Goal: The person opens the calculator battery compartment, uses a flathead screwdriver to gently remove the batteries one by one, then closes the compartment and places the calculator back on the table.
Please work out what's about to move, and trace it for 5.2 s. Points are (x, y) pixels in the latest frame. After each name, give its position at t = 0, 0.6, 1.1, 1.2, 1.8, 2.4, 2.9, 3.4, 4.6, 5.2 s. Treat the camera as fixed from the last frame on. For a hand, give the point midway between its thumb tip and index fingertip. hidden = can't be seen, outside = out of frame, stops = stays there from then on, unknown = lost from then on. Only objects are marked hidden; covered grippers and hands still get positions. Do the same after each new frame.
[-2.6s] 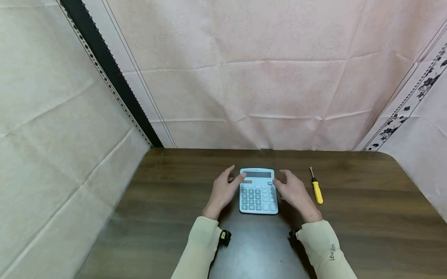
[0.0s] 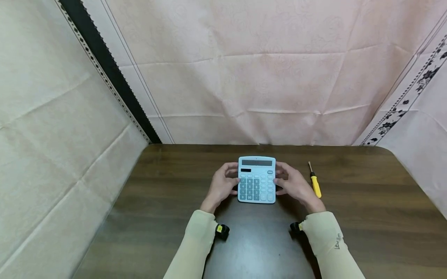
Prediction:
left hand: (239, 171) (237, 167) (236, 165) (236, 163) (237, 162) (236, 161) (237, 160) (237, 160) (243, 169) (246, 176)
right hand: (271, 171) (272, 169) (273, 168) (273, 168) (274, 166) (275, 162) (275, 161) (276, 162) (272, 170) (270, 176)

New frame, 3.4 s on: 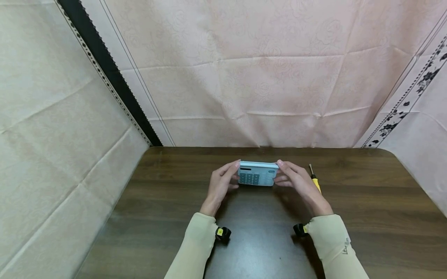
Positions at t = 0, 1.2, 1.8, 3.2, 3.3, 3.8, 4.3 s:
light blue calculator: (257, 174) (260, 182) stops
light blue battery cover: hidden (260, 178) (260, 185) stops
left hand: (237, 163) (243, 172) (246, 179) (246, 182) (246, 181) (246, 178) (249, 183)
right hand: (276, 164) (273, 172) (271, 179) (271, 183) (271, 183) (269, 177) (260, 185)

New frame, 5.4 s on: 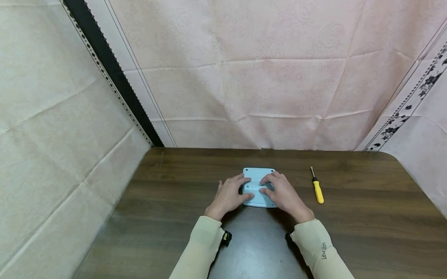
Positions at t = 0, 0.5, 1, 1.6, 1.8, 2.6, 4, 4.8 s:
light blue battery cover: (258, 188) (258, 188) (259, 189) (259, 188) (259, 187) (263, 184) (281, 186) (289, 189)
right hand: (259, 189) (260, 188) (260, 188) (260, 188) (260, 186) (265, 183) (280, 180) (288, 184)

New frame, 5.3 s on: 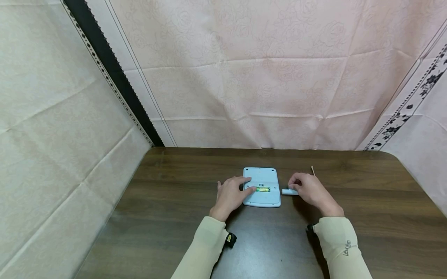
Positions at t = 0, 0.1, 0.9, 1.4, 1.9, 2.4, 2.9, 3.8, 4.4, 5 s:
yellow-handled screwdriver: (313, 170) (313, 170) (313, 170) (313, 170) (313, 170) (316, 184) (317, 182) (321, 167) (320, 169) (310, 168)
right hand: (290, 186) (290, 187) (291, 188) (289, 186) (308, 180) (315, 193) (322, 191) (321, 164) (321, 160) (314, 158)

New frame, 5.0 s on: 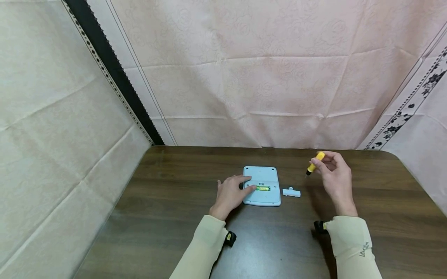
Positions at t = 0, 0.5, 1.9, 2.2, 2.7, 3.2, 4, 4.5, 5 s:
yellow-handled screwdriver: (312, 167) (303, 167) (280, 171) (281, 171) (286, 171) (289, 171) (272, 174) (267, 173) (275, 172)
right hand: (315, 157) (305, 158) (281, 163) (283, 163) (290, 163) (293, 162) (269, 168) (262, 170) (273, 166)

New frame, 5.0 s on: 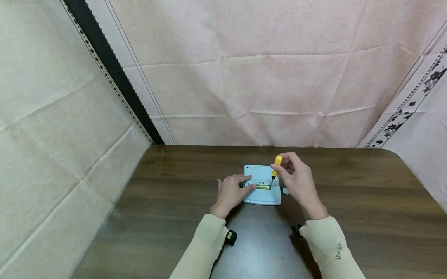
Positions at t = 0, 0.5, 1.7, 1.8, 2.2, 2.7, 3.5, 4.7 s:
yellow-handled screwdriver: (275, 170) (283, 169) (270, 171) (275, 170) (279, 169) (285, 168) (290, 165) (313, 163)
right hand: (273, 165) (284, 161) (267, 166) (271, 164) (280, 161) (288, 159) (294, 156) (316, 156)

